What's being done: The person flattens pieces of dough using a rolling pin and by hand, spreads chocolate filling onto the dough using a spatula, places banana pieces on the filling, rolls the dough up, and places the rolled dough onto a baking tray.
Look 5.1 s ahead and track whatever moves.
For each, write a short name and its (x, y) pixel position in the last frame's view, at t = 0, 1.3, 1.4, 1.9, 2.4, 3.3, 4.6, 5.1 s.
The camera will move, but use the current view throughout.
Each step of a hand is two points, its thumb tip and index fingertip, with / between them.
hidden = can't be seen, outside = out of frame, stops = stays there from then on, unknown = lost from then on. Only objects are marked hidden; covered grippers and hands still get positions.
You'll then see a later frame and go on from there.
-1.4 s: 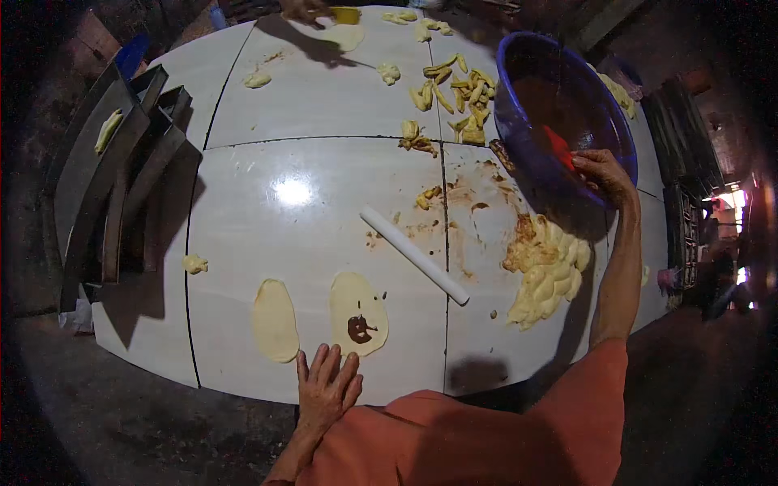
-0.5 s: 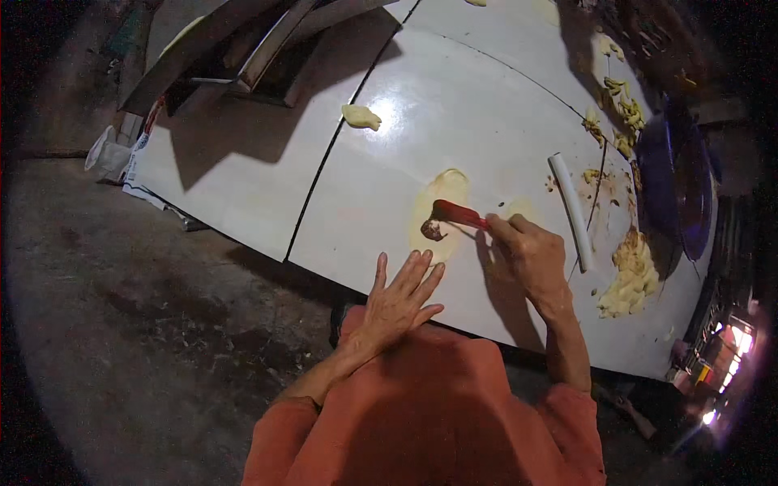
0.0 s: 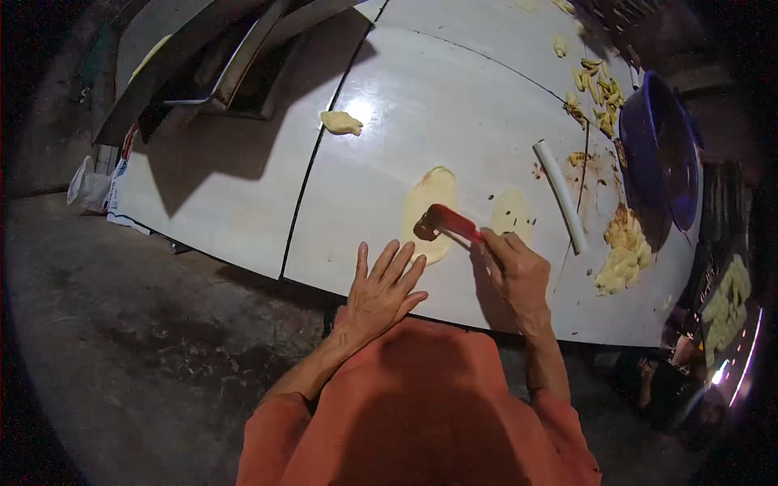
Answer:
red spatula: (457, 224) (659, 195) (640, 198) (626, 207) (611, 217) stops
banana strip: hidden hidden hidden hidden (602, 123) (502, 248) hidden hidden
left hand: (423, 294)/(422, 255) (397, 286)/(403, 261) (397, 285)/(403, 260) (388, 290)/(391, 268) (389, 292)/(396, 266) (477, 268)/(486, 258) (489, 225)/(489, 210) (489, 221)/(496, 211)
right hand: (481, 250)/(482, 230) (657, 214)/(666, 208) (642, 214)/(643, 211) (606, 123)/(613, 121) (609, 125)/(612, 120) (512, 272)/(516, 258) (524, 222)/(528, 217) (512, 233)/(518, 213)

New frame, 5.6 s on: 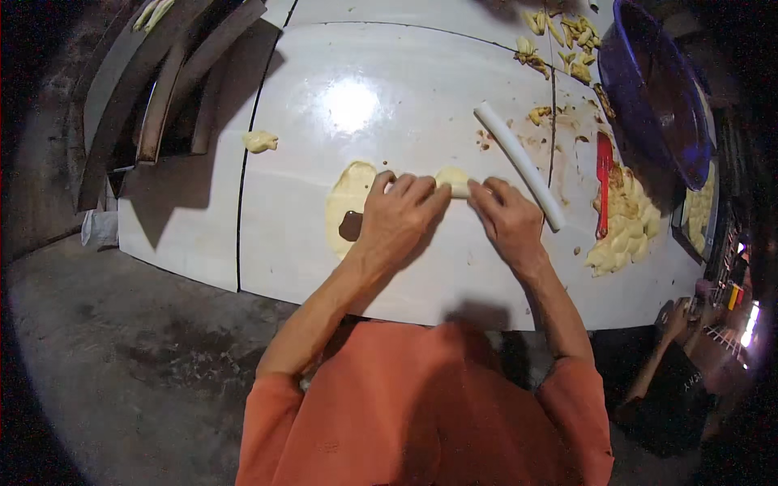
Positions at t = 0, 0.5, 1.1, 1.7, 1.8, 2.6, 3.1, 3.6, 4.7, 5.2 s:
oval dough piece with chocolate filling and drips: (453, 185) (463, 172) (467, 210) stops
oval dough piece with chocolate filling: (348, 208) (348, 208) (348, 208) (348, 208) (348, 208) (348, 208) (355, 214) (356, 209) (358, 198) (361, 188)
banana strip: hidden hidden hidden (548, 38) (544, 44) (352, 236) (367, 233) hidden hidden hidden
left hand: (438, 197)/(443, 181) (444, 174)/(446, 155) (434, 225)/(434, 193) (339, 250)/(329, 232) (333, 256)/(323, 238) (331, 260)/(326, 247) (352, 261)/(354, 248) (323, 217)/(323, 206) (344, 216)/(341, 205) (341, 204)/(342, 185)
right hand: (470, 201)/(474, 179) (475, 183)/(480, 157) (540, 107)/(540, 104) (548, 50)/(556, 51) (545, 52)/(551, 51) (370, 235)/(373, 225) (383, 260)/(381, 244) (398, 223)/(397, 212) (382, 216)/(391, 208) (390, 204)/(390, 184)

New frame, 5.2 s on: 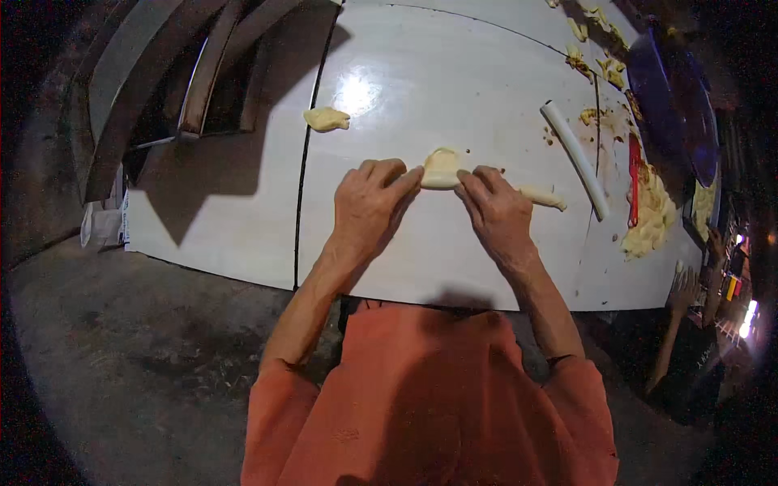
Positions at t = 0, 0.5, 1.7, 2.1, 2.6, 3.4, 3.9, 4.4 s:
oval dough piece with chocolate filling and drips: (540, 197) (540, 197) (540, 197) (534, 209) (533, 205) (295, 123) (119, 86) (124, 86)
oval dough piece with chocolate filling: (440, 174) (444, 161) (544, 180) (536, 193) (536, 192) (279, 104) (112, 82) (118, 80)
left hand: (415, 189)/(419, 169) (422, 181)/(431, 162) (518, 179)/(524, 170) (505, 207)/(517, 196) (505, 203)/(512, 182) (259, 167)/(248, 141) (115, 116)/(109, 102) (118, 95)/(117, 78)
right hand: (461, 191)/(462, 171) (465, 178)/(461, 154) (559, 192)/(555, 179) (546, 221)/(548, 204) (539, 219)/(550, 190) (358, 104)/(341, 67) (149, 47)/(136, 47) (141, 61)/(140, 63)

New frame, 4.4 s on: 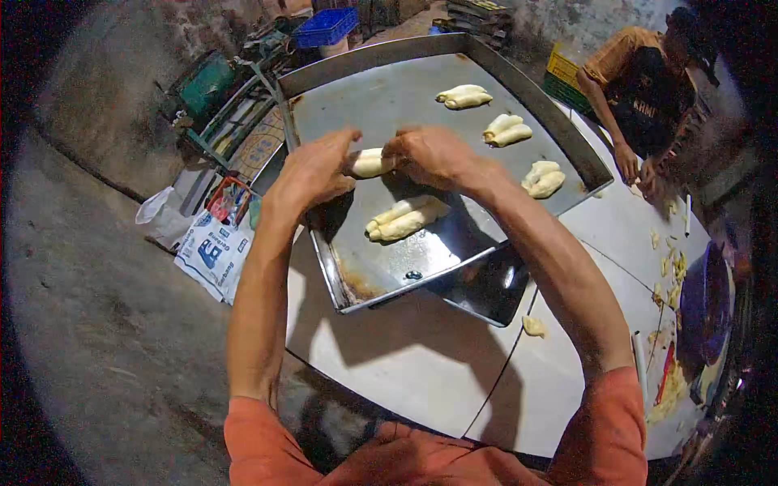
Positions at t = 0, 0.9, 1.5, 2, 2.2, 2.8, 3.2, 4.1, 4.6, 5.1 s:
white rolling pin: (639, 364) (639, 364) (639, 364) (639, 364) (639, 364) (639, 364) (639, 364) (639, 354) (577, 386) (587, 370)
oval dough piece with chocolate filling and drips: (371, 169) (397, 177) (397, 177) (397, 177) (397, 177) (397, 177) (397, 177) hidden hidden hidden
plain pale dough piece: hidden hidden hidden (653, 421) (653, 421) (687, 406) (582, 394) (570, 393) (574, 393) (579, 392)
left hand: (353, 169)/(356, 145) (351, 231)/(324, 182) (551, 388)/(555, 368) (565, 403)/(568, 384) (548, 405)/(549, 386) (550, 413)/(547, 396) (551, 411)/(554, 392) (548, 431)/(562, 401) (557, 379)/(557, 352) (570, 353)/(581, 326)
right hand: (399, 159)/(389, 155) (620, 405)/(619, 402) (648, 433)/(642, 437) (652, 412)/(650, 413) (660, 415)/(656, 417) (683, 405)/(688, 404) (579, 401)/(584, 372) (630, 371)/(639, 360) (584, 374)/(597, 350) (589, 383)/(597, 363)

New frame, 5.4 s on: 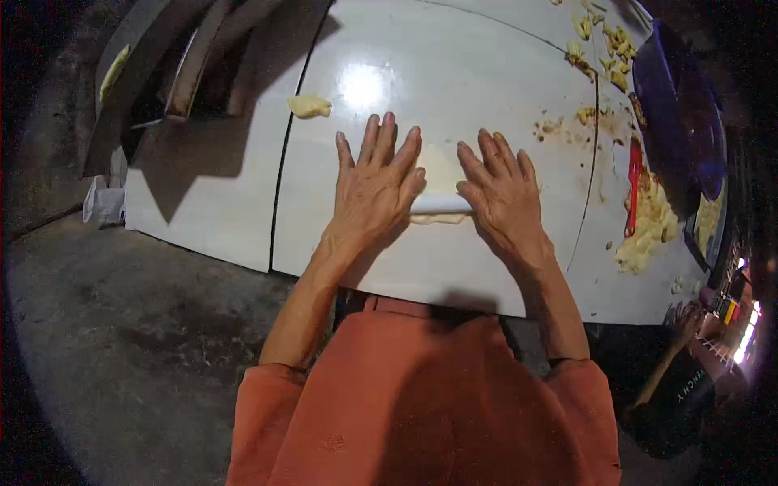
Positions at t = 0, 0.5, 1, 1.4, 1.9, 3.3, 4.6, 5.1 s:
white rolling pin: (439, 204) (439, 241) (441, 189) (439, 134) (484, 118) (490, 147) stops
plain pale dough piece: hidden hidden hidden hidden hidden (610, 265) (561, 215) (334, 160)
left hand: (415, 174)/(412, 133) (412, 240)/(399, 199) (404, 157)/(395, 118) (403, 66)/(392, 38) (364, 134)/(358, 105) (624, 247)/(636, 252) (570, 220)/(562, 209) (323, 177)/(303, 146)
right hand: (459, 191)/(464, 154) (458, 252)/(463, 216) (472, 167)/(488, 130) (474, 97)/(493, 67) (495, 144)/(507, 122) (618, 250)/(616, 252) (581, 230)/(560, 216) (316, 178)/(324, 152)

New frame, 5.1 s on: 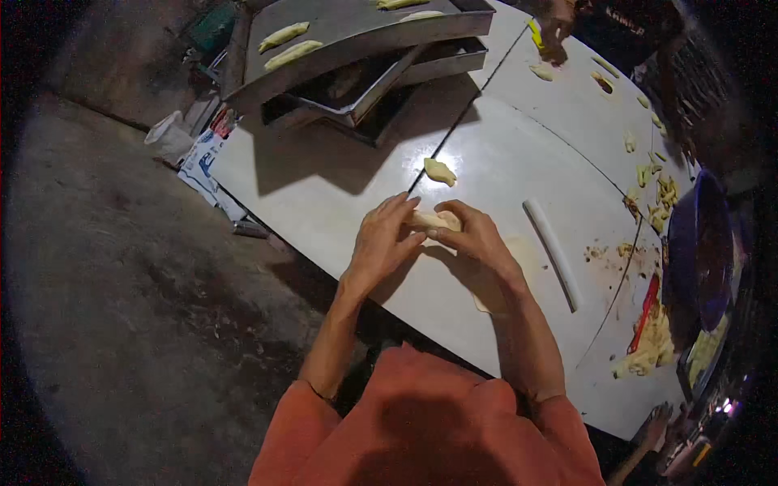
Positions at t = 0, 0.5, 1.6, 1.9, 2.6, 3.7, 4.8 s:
white rolling pin: (553, 254) (553, 254) (553, 254) (553, 254) (550, 315) (546, 326) (580, 268)
plain pale dough piece: (442, 222) (486, 257) (550, 316) (552, 309) (553, 312) (556, 306) (555, 305)
left hand: (426, 231)/(418, 200) (425, 225)/(435, 207) (543, 338)/(553, 295) (531, 346)/(545, 307) (541, 320)/(552, 282) (548, 301)/(554, 267) (586, 210)/(591, 182)
right hand: (432, 230)/(437, 213) (480, 266)/(479, 260) (525, 345)/(554, 302) (569, 302)/(582, 277) (553, 328)/(565, 304) (552, 331)/(568, 303) (607, 237)/(624, 221)

